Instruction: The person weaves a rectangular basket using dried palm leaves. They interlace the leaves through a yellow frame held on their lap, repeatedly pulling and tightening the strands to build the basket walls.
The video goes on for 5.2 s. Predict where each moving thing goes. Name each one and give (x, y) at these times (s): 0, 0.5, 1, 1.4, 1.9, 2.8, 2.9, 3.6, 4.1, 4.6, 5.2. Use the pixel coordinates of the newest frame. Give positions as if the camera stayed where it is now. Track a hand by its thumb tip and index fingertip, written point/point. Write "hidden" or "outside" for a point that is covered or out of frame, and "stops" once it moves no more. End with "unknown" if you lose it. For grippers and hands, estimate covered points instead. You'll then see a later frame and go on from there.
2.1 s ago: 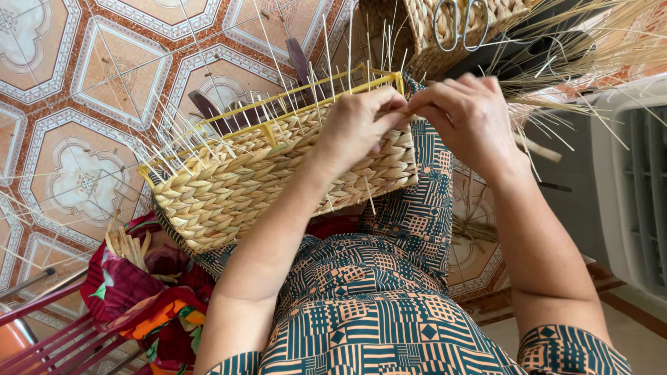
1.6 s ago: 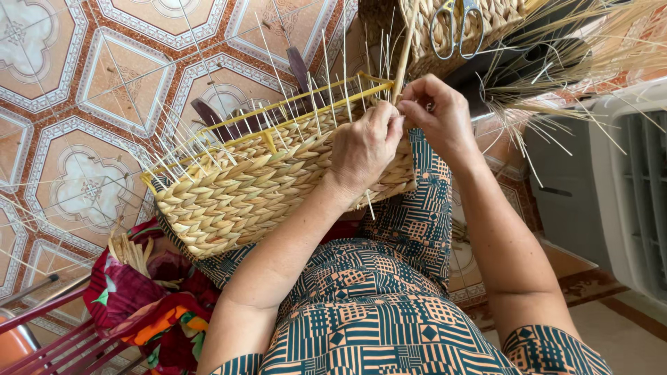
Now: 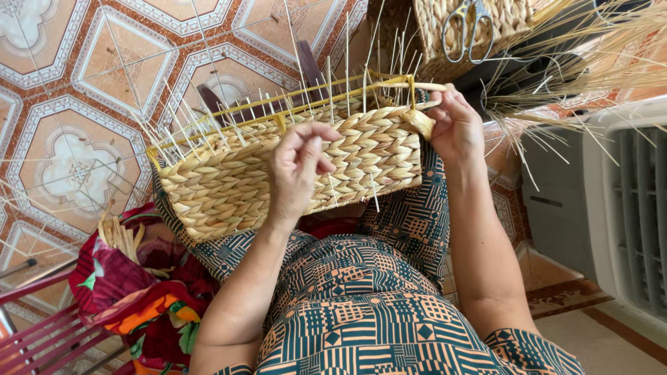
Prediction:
woven basket with yellow frame: (292, 161) (285, 160) (286, 158) (285, 148) (277, 165) (307, 260) (303, 268) (242, 313) (240, 303) (234, 318) (242, 293)
short dried leaf strand: (412, 86) (475, 92) (413, 97) (422, 101) (448, 111) outside outside outside outside outside (231, 270)
long flat dried leaf strand: (419, 122) (430, 128) (514, 106) (490, 104) (371, 62) (361, 313) (350, 317) (277, 308) (245, 322) (280, 348) (361, 368)
left hand: (322, 136)/(332, 132) (390, 105)/(401, 104) (398, 96)/(401, 95) (416, 73)/(408, 79) (298, 103)/(286, 107) (213, 336)/(188, 333) (210, 337)/(187, 338) (177, 344)/(155, 352) (190, 315)/(179, 323) (167, 333)/(170, 319) (180, 315)/(173, 312)
right hand: (448, 88)/(443, 86) (493, 90)/(475, 89) (430, 85)/(430, 83) (441, 94)/(441, 86) (445, 104)/(432, 86) (403, 262)/(421, 236) (404, 268)/(423, 247) (218, 319)/(190, 306) (249, 363)/(230, 344) outside (218, 324)/(205, 321)

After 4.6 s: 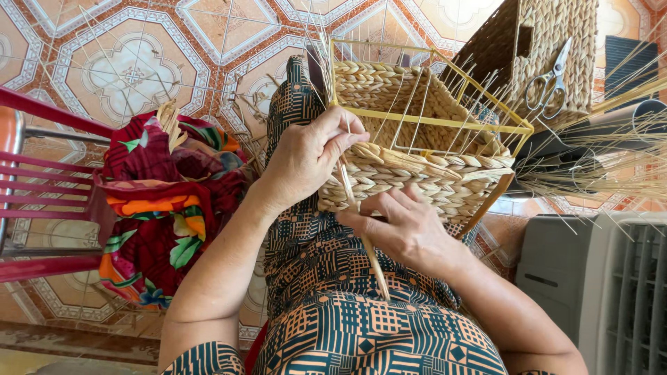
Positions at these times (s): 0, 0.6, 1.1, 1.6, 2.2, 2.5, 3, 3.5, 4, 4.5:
woven basket with yellow frame: (417, 141) (419, 134) (419, 130) (420, 126) (420, 128) (416, 128) (419, 128) (425, 120) stops
short dried leaf strand: (365, 234) (386, 136) (402, 155) (407, 154) (413, 169) (416, 176) (421, 187) (393, 175) (422, 154) (437, 150)
long flat dried leaf strand: (438, 172) (488, 204) (427, 178) (420, 179) (465, 189) (455, 158) (446, 169) (443, 154) (453, 221) (437, 184)
left hand: (358, 137)/(359, 132) (354, 140)/(353, 134) (372, 138)/(377, 133) (373, 149)/(374, 129) (378, 153)/(376, 143) (381, 145)/(378, 140) (373, 125)/(376, 123) (396, 142)/(392, 130) (399, 147)/(396, 136) (410, 146)/(415, 136)
right hand: (374, 213)/(353, 208) (381, 155)/(379, 145) (432, 163)/(441, 154) (430, 184)/(436, 174) (405, 137)/(409, 122) (411, 179)/(411, 168) (455, 175)/(461, 167) (435, 202)/(418, 187) (424, 158)/(423, 129) (444, 163)/(457, 141)

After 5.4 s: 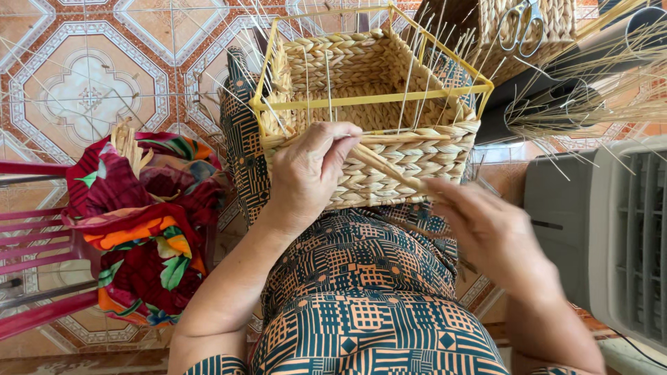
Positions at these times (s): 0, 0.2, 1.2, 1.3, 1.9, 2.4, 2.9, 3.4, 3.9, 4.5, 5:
woven basket with yellow frame: (367, 117) (367, 115) (361, 100) (361, 99) (363, 93) (362, 85) (365, 81) (365, 87) (372, 95) stops
short dried leaf strand: (396, 138) (398, 138) (391, 156) hidden hidden hidden (386, 138) (403, 134) (421, 136) (415, 140) (413, 143)
long flat dried leaf strand: (417, 184) (476, 170) (436, 257) (428, 270) (395, 181) (373, 152) (381, 60) (390, 118) (391, 88) (392, 48) (393, 47)
left hand: (357, 139)/(352, 128) (364, 154)/(359, 132) (341, 161)/(354, 154) (340, 164)/(353, 154) (348, 154)/(349, 142) (339, 165)/(339, 149) (353, 145)/(347, 124) (347, 138)/(337, 112) (373, 149)/(388, 118) (374, 150)/(391, 119) (381, 148)/(386, 123)
right hand: (439, 209)/(437, 180) (544, 178)/(542, 162) (453, 200)/(457, 178) (409, 191)/(411, 175) (403, 2)/(383, 1) (359, 63)/(356, 66) (372, 55)/(343, 45) (415, 99)/(408, 102) unknown

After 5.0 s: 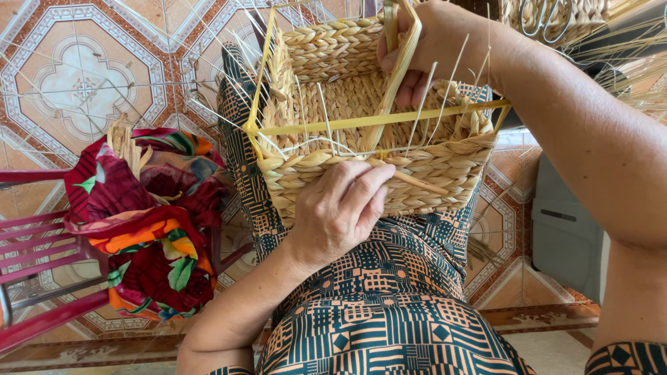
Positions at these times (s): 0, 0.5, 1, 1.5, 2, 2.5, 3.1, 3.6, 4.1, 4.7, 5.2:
woven basket with yellow frame: (373, 120) (374, 119) (373, 119) (373, 123) (373, 123) (385, 129) (381, 128) (380, 127) (381, 128) (392, 121) (402, 101)
short dried leaf strand: (417, 182) (413, 183) (411, 181) (417, 191) (417, 191) (417, 191) (417, 191) (410, 178) (441, 161) (430, 161) hidden
long flat dried leaf strand: (397, 71) (398, 70) (399, 69) (392, 87) (375, 297) (529, 191) (546, 198) (537, 212) (526, 229) (459, 194) (458, 165)
left hand: (385, 185)/(390, 165) (394, 179)/(389, 166) (390, 179)/(387, 167) (405, 211)/(402, 203) outside (348, 188)/(364, 168) (367, 201)/(384, 182) (396, 179)/(405, 168) (410, 164)/(415, 150) (408, 180)/(412, 155) (167, 174)/(155, 170)
right hand: (383, 57)/(385, 60) (389, 54)/(386, 58) (388, 62)/(385, 66) (409, 64)/(389, 53) (450, 200)/(447, 183) (496, 204)/(475, 202) (488, 194)/(485, 176) (426, 161)/(424, 126) (424, 181)/(431, 172) (470, 150)/(481, 149) (509, 143)/(514, 141)

